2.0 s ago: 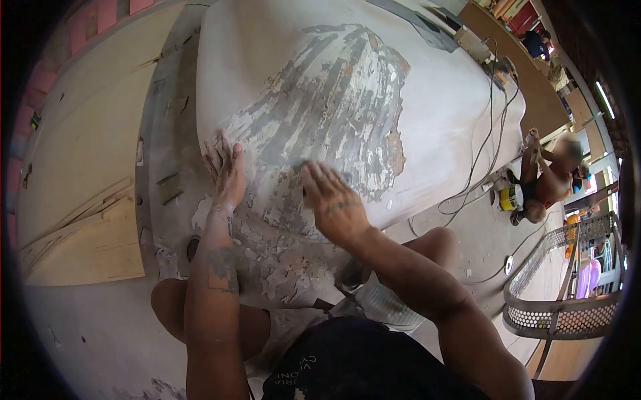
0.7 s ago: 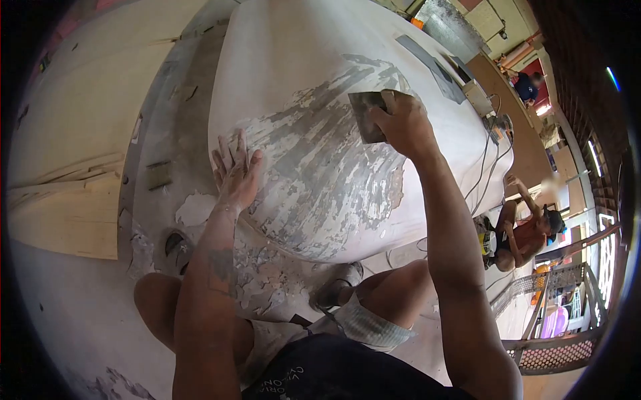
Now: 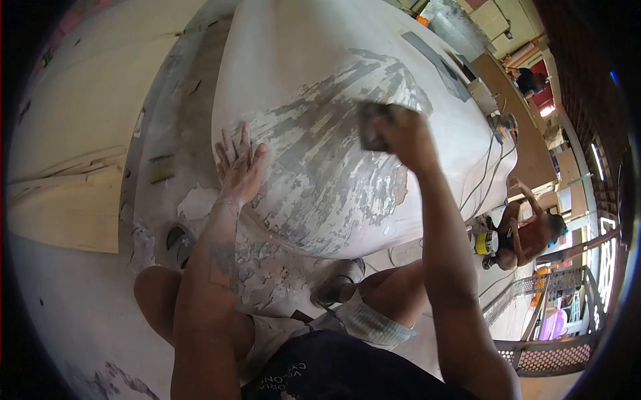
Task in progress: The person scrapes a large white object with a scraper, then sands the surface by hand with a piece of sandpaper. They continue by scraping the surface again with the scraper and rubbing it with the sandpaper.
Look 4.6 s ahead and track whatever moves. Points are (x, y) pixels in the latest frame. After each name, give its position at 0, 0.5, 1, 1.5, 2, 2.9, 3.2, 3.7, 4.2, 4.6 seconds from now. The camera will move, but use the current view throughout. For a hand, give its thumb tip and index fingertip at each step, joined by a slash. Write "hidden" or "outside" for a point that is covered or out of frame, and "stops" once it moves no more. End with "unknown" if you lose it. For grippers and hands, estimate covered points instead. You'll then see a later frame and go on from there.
flat metal scraper: (377, 126) (366, 133) (383, 81) (399, 77) (406, 86) (428, 87) (439, 92) (441, 90) (374, 128) (318, 219)
right hand: (373, 120)/(374, 122) (362, 128)/(362, 124) (385, 75)/(389, 78) (404, 63)/(414, 57) (405, 91)/(406, 86) (418, 98)/(413, 98) (423, 94)/(416, 101) (422, 93)/(420, 93) (378, 146)/(379, 130) (323, 234)/(315, 224)

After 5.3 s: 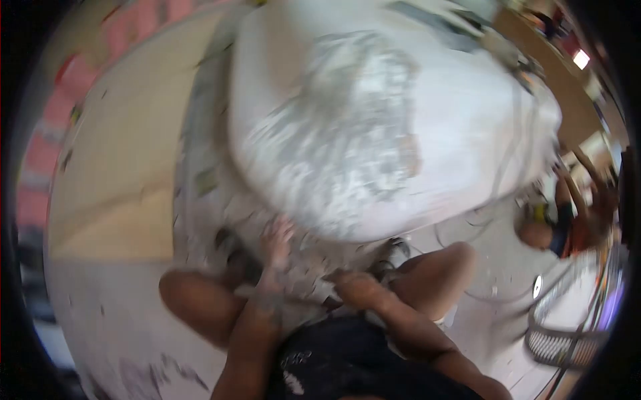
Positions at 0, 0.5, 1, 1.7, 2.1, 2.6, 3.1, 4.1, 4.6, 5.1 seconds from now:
flat metal scraper: (335, 277) hidden hidden hidden hidden hidden (354, 249) (335, 230) (332, 228) (330, 240)
left hand: (279, 226)/(282, 216) (276, 216)/(276, 216) (272, 217)/(274, 216) (268, 217)/(268, 214) (274, 218)/(273, 214) (274, 227)/(267, 212) (281, 210)/(287, 216) (346, 232)/(346, 232) (343, 230)/(343, 234) (340, 247)/(318, 232)
right hand: (338, 291)/(327, 280) (339, 297)/(323, 285) (338, 294)/(322, 284) (331, 292)/(316, 282) (330, 292)/(316, 282) (328, 293)/(316, 281) (358, 257)/(356, 249) (336, 238)/(339, 239) (335, 241)/(335, 237) (336, 255)/(334, 250)

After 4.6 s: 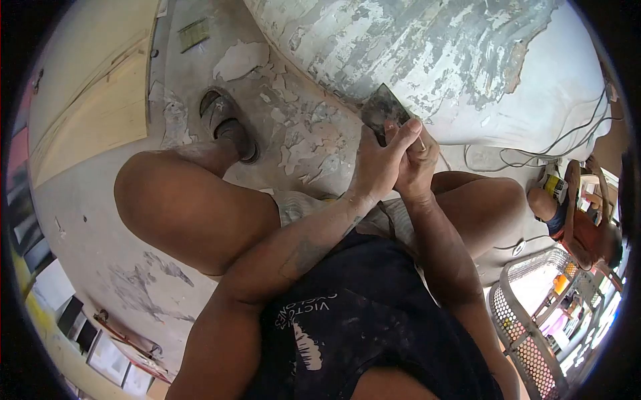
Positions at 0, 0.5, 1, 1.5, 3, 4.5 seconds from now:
flat metal scraper: (387, 113) (374, 127) (373, 122) (372, 117) (359, 113) (350, 114)
left hand: (410, 124)/(394, 123) (393, 145)/(355, 110) (355, 106)/(349, 99) (366, 104)/(342, 100) (343, 105)/(361, 120) (321, 101)/(351, 110)
right hand: (388, 134)/(389, 127) (378, 150)/(375, 142) (366, 128)/(365, 125) (368, 124)/(355, 125) (353, 124)/(361, 124) (346, 127)/(354, 116)

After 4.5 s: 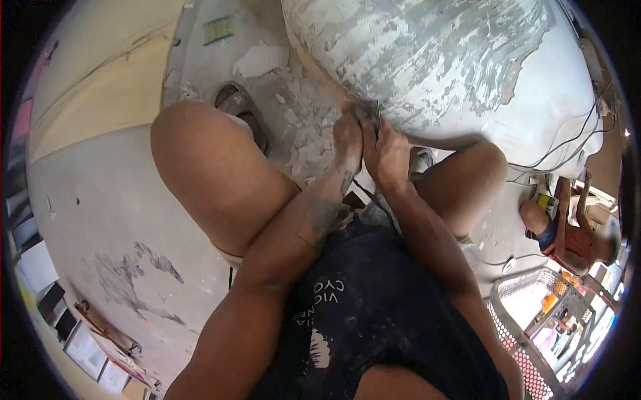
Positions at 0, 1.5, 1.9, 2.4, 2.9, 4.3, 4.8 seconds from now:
flat metal scraper: (368, 114) (389, 100) (373, 97) (364, 80) (357, 94) (343, 60) (324, 31)
left hand: (342, 101)/(366, 112) (364, 78)/(372, 99) (348, 69)/(354, 94) (343, 57)/(338, 73) (327, 78)/(348, 99) (322, 56)/(349, 76) (302, 36)/(337, 54)
right hand: (366, 122)/(372, 115) (385, 102)/(388, 108) (373, 90)/(373, 97) (354, 81)/(353, 91) (358, 106)/(355, 100) (339, 63)/(358, 78) (321, 39)/(343, 50)

